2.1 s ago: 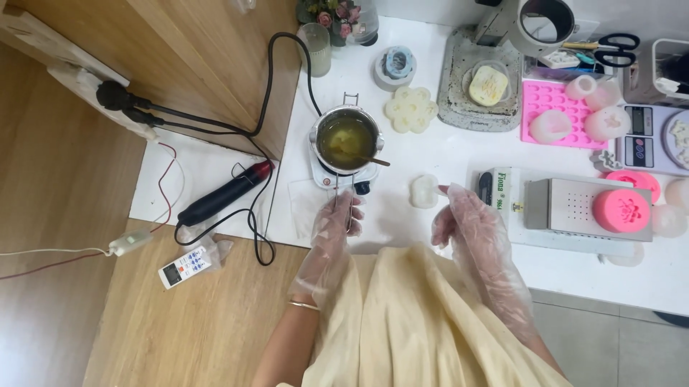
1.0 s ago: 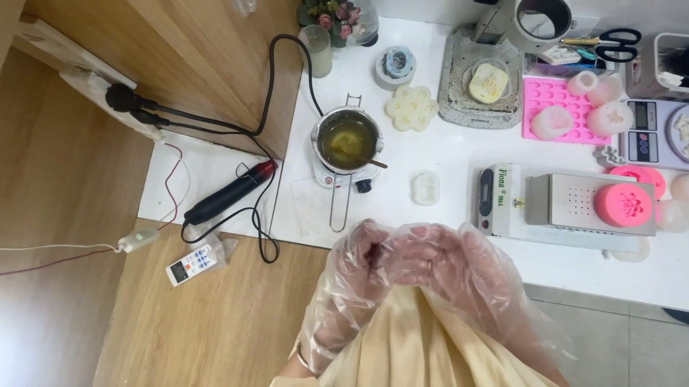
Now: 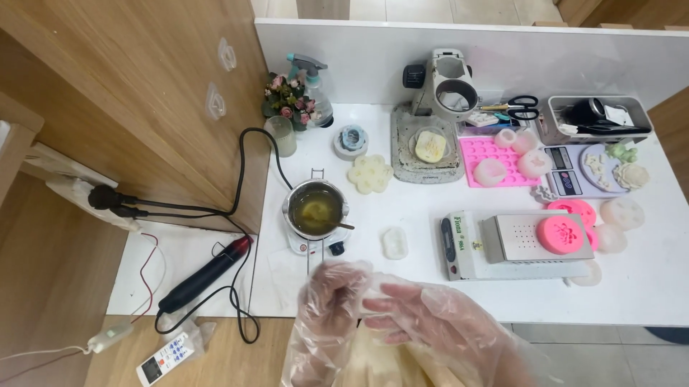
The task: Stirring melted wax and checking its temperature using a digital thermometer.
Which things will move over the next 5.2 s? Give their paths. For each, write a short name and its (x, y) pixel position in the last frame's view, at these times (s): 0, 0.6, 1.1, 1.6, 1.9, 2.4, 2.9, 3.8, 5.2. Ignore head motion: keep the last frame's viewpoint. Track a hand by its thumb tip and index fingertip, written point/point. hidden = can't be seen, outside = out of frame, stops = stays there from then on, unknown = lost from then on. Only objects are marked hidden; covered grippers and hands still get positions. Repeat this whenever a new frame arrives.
left hand: (365, 282)/(358, 274) (379, 297)/(381, 286) (389, 297)/(390, 291) (398, 296)/(393, 286) (408, 318)/(401, 307) (408, 271)/(375, 232) (266, 282)/(280, 286) (258, 248)/(262, 231) (476, 299)/(479, 288)
right hand: (435, 294)/(384, 290) (472, 272)/(412, 259) (465, 267)/(429, 264) (477, 281)/(439, 272) (483, 296)/(448, 281) (550, 263)/(502, 217) (456, 320)/(430, 310) (426, 342)/(408, 356) (475, 269)/(475, 236)

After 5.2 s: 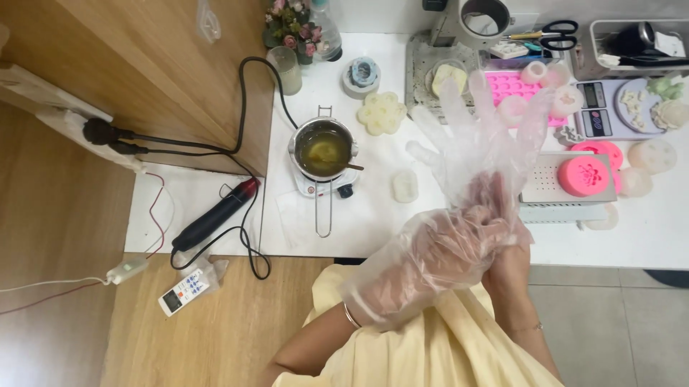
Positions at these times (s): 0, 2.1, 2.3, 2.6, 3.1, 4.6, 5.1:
red digital probe thermometer: hidden hidden hidden hidden hidden outside (579, 196)
thin red probe cover: hidden hidden hidden hidden hidden outside (641, 126)
right hand: (489, 212)/(494, 176) outside outside outside (628, 70)/(626, 67) outside (619, 160)/(592, 164)

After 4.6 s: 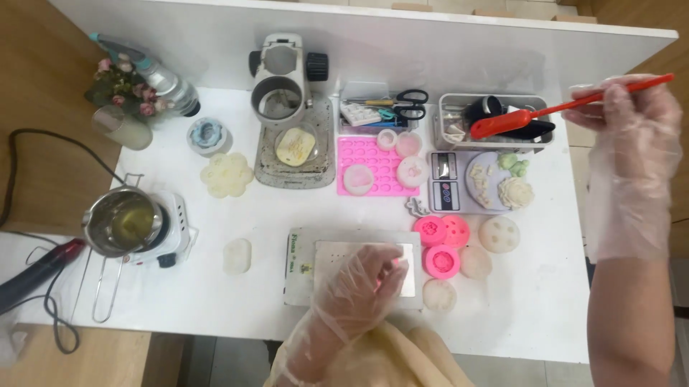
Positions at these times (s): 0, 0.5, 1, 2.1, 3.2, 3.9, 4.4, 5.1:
steel melting pot with wire handle: (122, 223) (122, 223) (122, 223) (122, 223) (122, 223) (152, 239) (158, 238) (167, 233)
gold stirring spoon: (129, 252) (129, 252) (129, 252) (129, 252) (148, 260) (146, 248) (151, 245) (143, 263)
red digital probe thermometer: (517, 119) (317, 310) (293, 277) (304, 263) (249, 295) stops
thin red probe cover: (605, 95) (353, 238) (291, 241) (297, 236) (216, 265) stops
left hand: (401, 274)/(399, 259) (306, 323)/(329, 313) (213, 301)/(217, 294) (221, 272)/(232, 270) (184, 301)/(206, 297) (171, 287)/(181, 303) (184, 283)/(193, 297) (195, 281)/(206, 291)
right hand: (603, 88)/(595, 89) (338, 276)/(328, 275) (282, 269)/(291, 273) (303, 267)/(311, 258) (172, 259)/(189, 269) (165, 250)/(186, 258) (168, 245)/(188, 249) (157, 266)/(171, 276)

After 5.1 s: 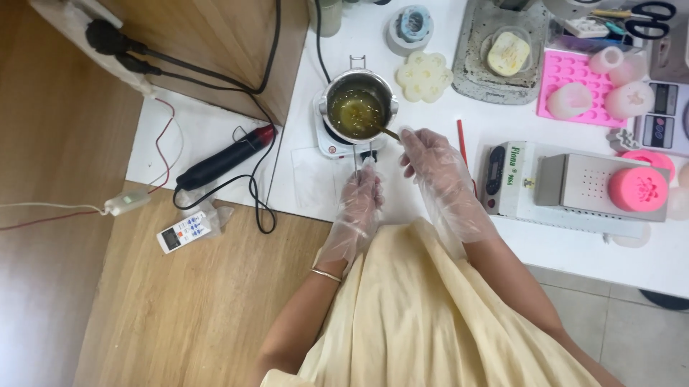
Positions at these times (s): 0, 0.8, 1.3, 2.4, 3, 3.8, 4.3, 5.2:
steel melting pot with wire handle: (357, 106) (342, 111) stops
red digital probe thermometer: (474, 187) (465, 192) (465, 208) (446, 98) (404, 103) stops
thin red probe cover: (462, 142) (476, 154) (447, 136) (307, 207) (328, 215) (324, 214) (325, 215) (337, 207)
left hand: (369, 165)/(376, 178) (350, 175)/(349, 178) (417, 173)/(418, 151) (314, 216)/(313, 224) (333, 229)/(323, 240) (329, 228)/(321, 239) (329, 229)/(320, 240) (341, 219)/(332, 225)
right hand: (402, 134)/(398, 149) (452, 199)/(472, 193) (466, 206)/(447, 208) (447, 109)/(460, 102) (404, 105)/(425, 91) (408, 101)/(424, 87) (412, 93)/(426, 83) (410, 88)/(419, 84)

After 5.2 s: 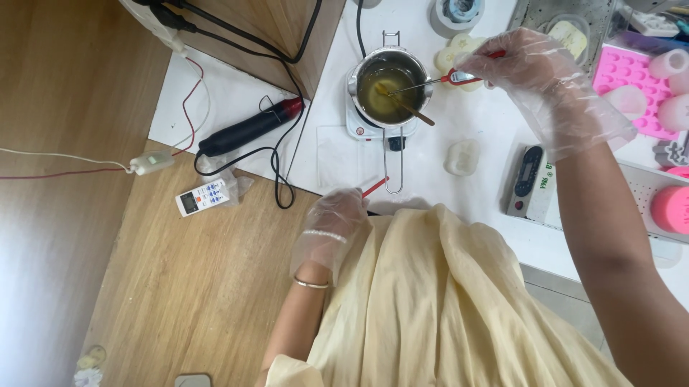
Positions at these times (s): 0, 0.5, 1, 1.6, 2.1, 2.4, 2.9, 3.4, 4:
red digital probe thermometer: (458, 77) (453, 83) (454, 84) (490, 86) (503, 125) (515, 157) (527, 184) (543, 198) (513, 209)
thin red probe cover: (374, 188) (401, 179) (405, 207) stops
white paper tissue: (340, 157) (340, 157) (343, 153) (334, 144) (381, 78) (426, 93) (446, 100) (402, 82) (436, 108)
left hand: (366, 199)/(356, 205) (376, 185)/(373, 181) (340, 158)/(314, 155) (334, 165)/(327, 161) (396, 124)/(379, 93) (433, 170)/(415, 104) (445, 133)/(438, 109) (394, 104)/(392, 98) (425, 114)/(423, 101)
right hand: (460, 66)/(469, 62) (456, 73)/(464, 69) (456, 77)/(467, 74) (495, 81)/(512, 77) (537, 118)/(535, 122) (543, 157)/(538, 163) (557, 180)/(548, 188) (575, 192)/(565, 208) (519, 229)/(552, 213)

